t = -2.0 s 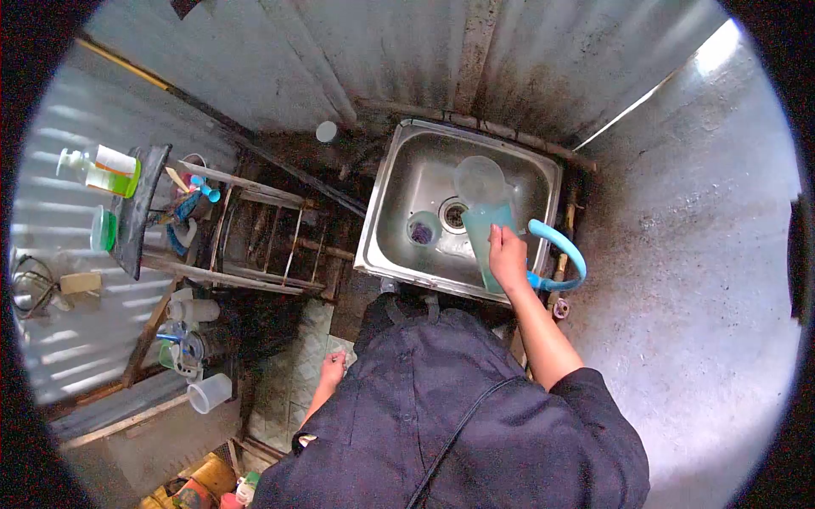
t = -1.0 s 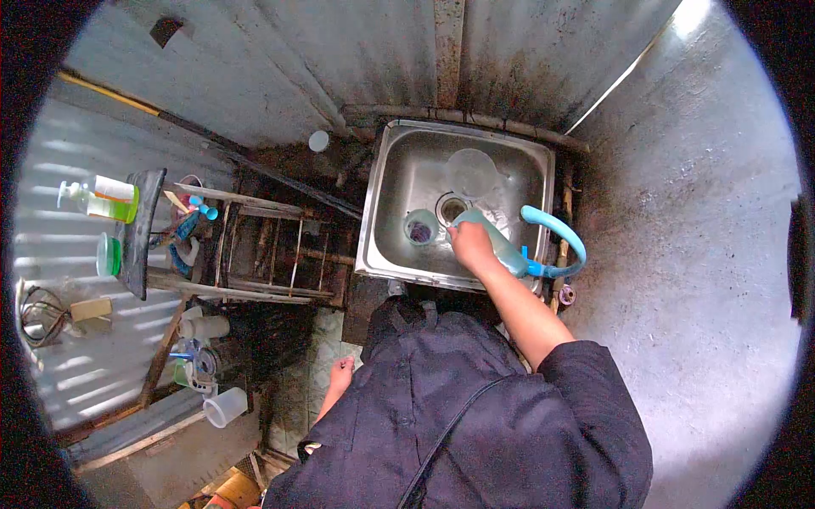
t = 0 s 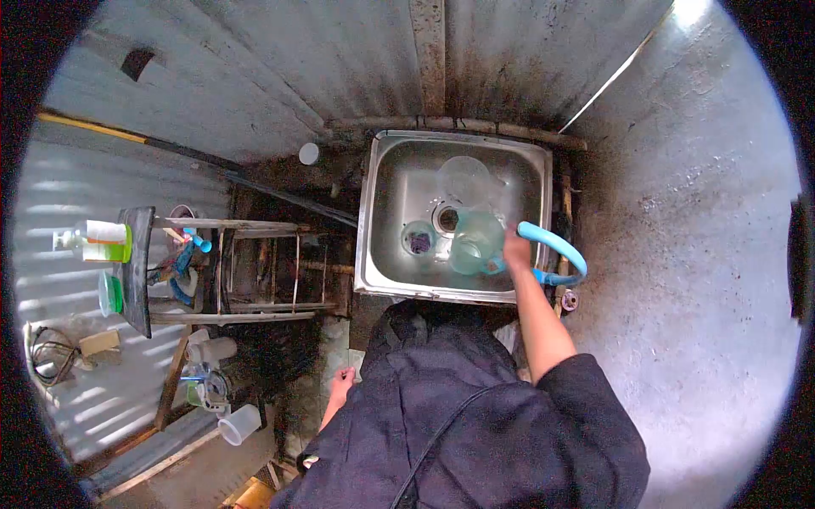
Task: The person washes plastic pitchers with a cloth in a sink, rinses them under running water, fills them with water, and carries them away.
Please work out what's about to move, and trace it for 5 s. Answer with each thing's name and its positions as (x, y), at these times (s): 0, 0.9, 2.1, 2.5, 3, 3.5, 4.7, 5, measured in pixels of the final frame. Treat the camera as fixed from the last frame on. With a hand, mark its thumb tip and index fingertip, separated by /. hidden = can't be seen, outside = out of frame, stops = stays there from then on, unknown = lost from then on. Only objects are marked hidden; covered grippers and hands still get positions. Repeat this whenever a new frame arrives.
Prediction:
teal plastic pitcher: (479, 242) (461, 249) stops
clear plastic measuring jug: (463, 182) (501, 200) (515, 221) (510, 231) (503, 238) (512, 247) (510, 245) (526, 239)
left hand: (352, 367)/(350, 370) (351, 355)/(347, 358) (314, 319)/(310, 320) stops
right hand: (504, 228)/(508, 225) (505, 226)/(513, 230) (511, 247)/(506, 250) (506, 257)/(502, 258) (503, 265)/(496, 269) (520, 272)/(509, 262) (511, 272)/(502, 268) (519, 255)/(515, 249)

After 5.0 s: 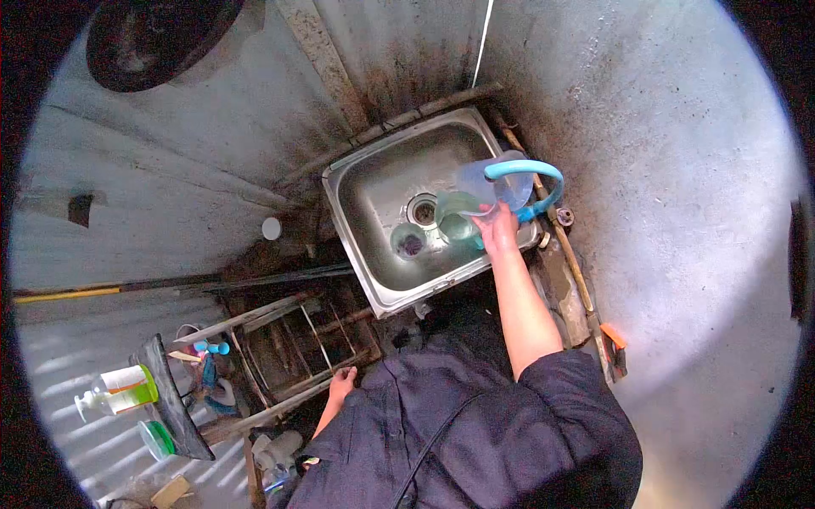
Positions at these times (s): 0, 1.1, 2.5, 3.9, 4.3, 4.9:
teal plastic pitcher: (458, 219) (458, 219) (458, 219) (459, 197) (463, 194) (466, 193)
clear plastic measuring jug: (497, 182) (491, 170) (481, 145) (484, 174) (490, 177) (478, 168)
left hand: (356, 367)/(351, 370) (359, 369)/(353, 372) (428, 270)/(413, 266) (453, 236)/(426, 217) (464, 229)/(432, 213) (468, 227)/(436, 216)
right hand: (499, 200)/(493, 199) (502, 194)/(509, 197) (499, 166)/(509, 166) (506, 195)/(512, 187) (510, 195)/(521, 186) (500, 202)/(504, 182)

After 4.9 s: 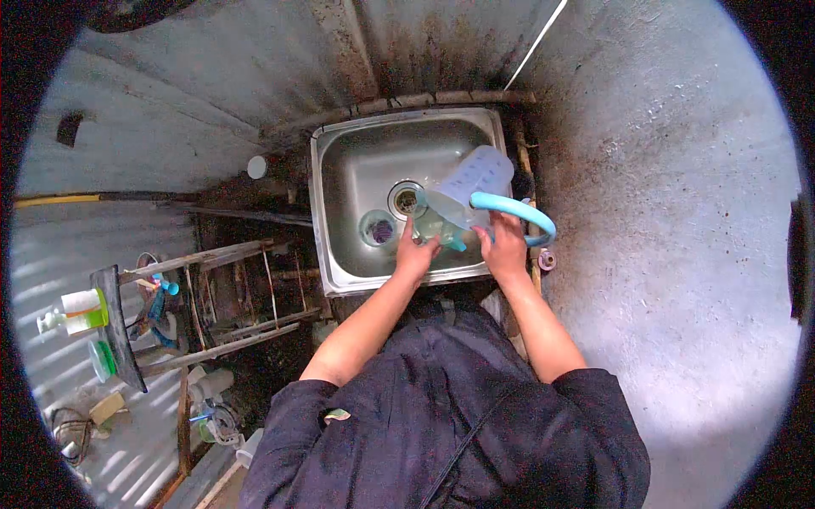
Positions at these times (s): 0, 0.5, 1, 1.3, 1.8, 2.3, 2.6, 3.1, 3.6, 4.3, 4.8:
right hand: (479, 231)/(492, 211) (475, 231)/(470, 210) (473, 238)/(461, 216) (481, 231)/(486, 213) (487, 226)/(487, 211) (489, 225)/(487, 215) (486, 227)/(485, 212) (486, 229)/(485, 213) (486, 230)/(486, 216) (487, 230)/(488, 211) (485, 227)/(490, 211)

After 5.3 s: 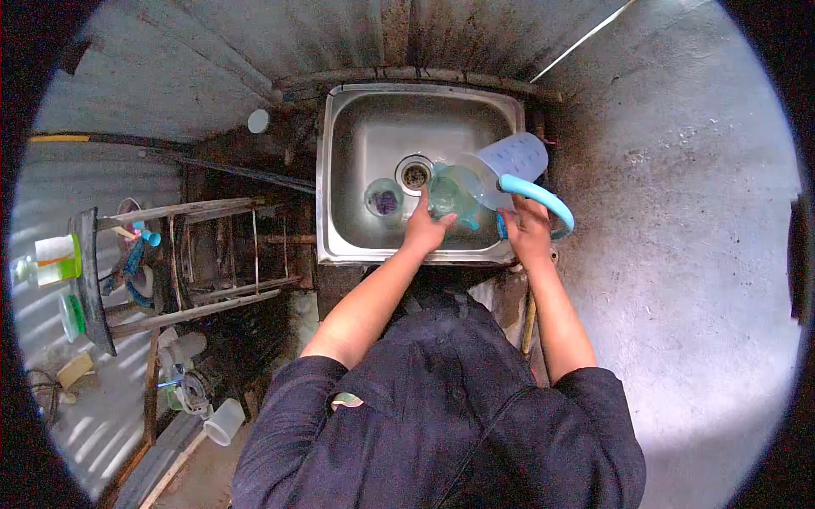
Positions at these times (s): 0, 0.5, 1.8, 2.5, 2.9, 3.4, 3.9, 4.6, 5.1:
clear plastic measuring jug: (503, 169) (504, 168) (504, 168) (502, 168) (502, 168) (498, 168) (481, 157) (498, 148) (505, 158)
left hand: (454, 218)/(422, 187) (455, 218)/(422, 186) (457, 217)/(424, 186) (456, 218)/(422, 187) (455, 219)/(421, 187) (453, 215)/(446, 221) (470, 211)/(478, 223) (460, 217)/(461, 240) (464, 217)/(459, 242)
right hand: (504, 213)/(513, 196) (505, 213)/(513, 194) (503, 214)/(510, 194) (502, 215)/(509, 194) (501, 215)/(507, 194) (499, 212)/(506, 192) (490, 208)/(488, 185) (514, 196)/(511, 169) (511, 204)/(510, 173)

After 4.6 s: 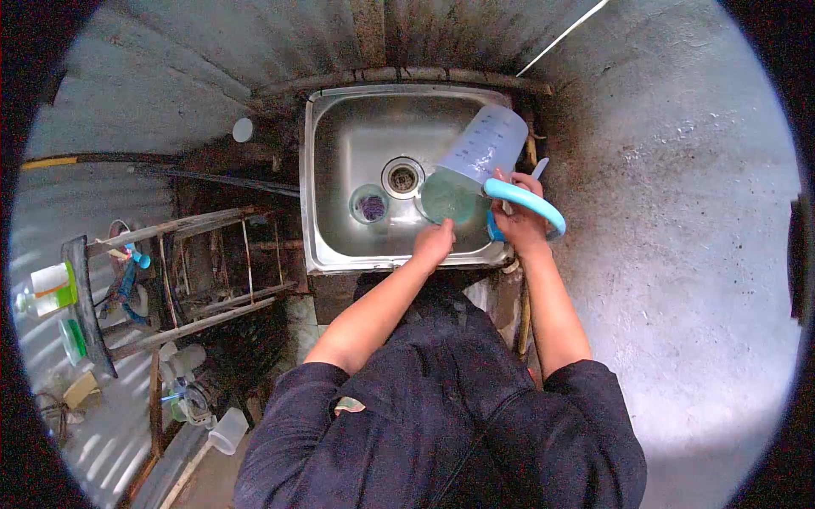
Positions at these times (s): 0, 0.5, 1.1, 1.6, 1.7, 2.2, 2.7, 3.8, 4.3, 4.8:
teal plastic pitcher: (450, 200) (448, 199) (448, 199) (446, 199) (447, 198) (444, 198) (431, 197) (456, 224) (455, 226) (407, 214)
clear plastic measuring jug: (483, 150) (490, 161) (489, 163) (488, 164) (489, 165) (490, 159) (490, 145) (464, 127) (481, 136) (459, 152)
left hand: (448, 220)/(451, 244) (452, 221)/(449, 246) (453, 222)/(445, 247) (452, 222)/(445, 245) (452, 223)/(446, 246) (447, 220)/(445, 243) (428, 214)/(422, 223) (403, 190)/(409, 201) (398, 209)/(391, 221) (328, 206)/(328, 231)
right hand: (501, 200)/(497, 172) (498, 209)/(496, 177) (495, 210)/(493, 179) (498, 209)/(496, 177) (497, 208)/(497, 177) (499, 208)/(499, 181) (493, 182)/(499, 148) (464, 168)/(457, 140) (480, 175)/(481, 145) (472, 184)/(492, 154)

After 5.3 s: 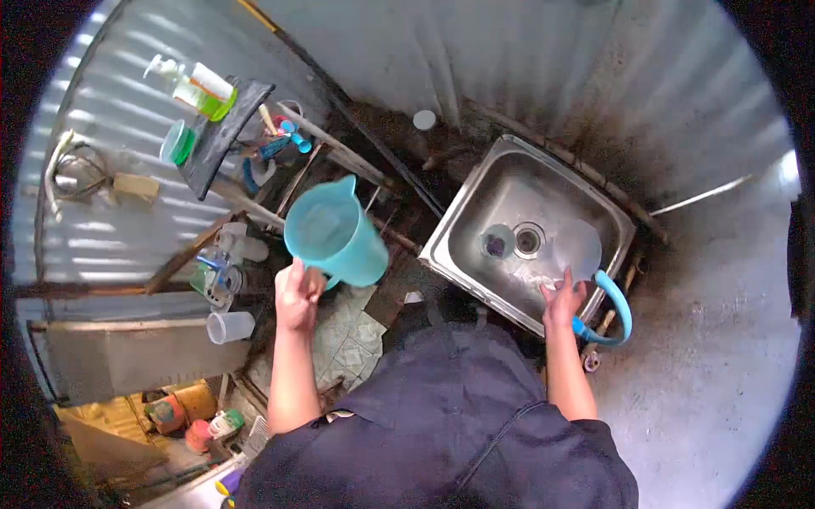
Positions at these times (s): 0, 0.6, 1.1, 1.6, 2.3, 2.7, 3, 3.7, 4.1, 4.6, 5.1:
teal plastic pitcher: (335, 234) (299, 324) (280, 324) (317, 284) (486, 95) outside hidden hidden (502, 116) outside (432, 193)
clear plastic measuring jug: (569, 251) (526, 223) (543, 189) (567, 225) (633, 204) (718, 119) (771, 134) hidden (587, 210) (525, 332) (628, 451)
left hand: (295, 259)/(305, 290) (288, 322)/(297, 339) (279, 325)/(282, 339) (308, 291)/(301, 298) (500, 170)/(495, 168) (555, 26)/(519, 1) outside unknown
right hand: (570, 269)/(577, 272) (530, 247)/(556, 231) (536, 224)/(528, 192) (553, 238)/(570, 205) (593, 209)/(593, 205) (730, 155)/(728, 141) (759, 177)/(767, 146) unknown

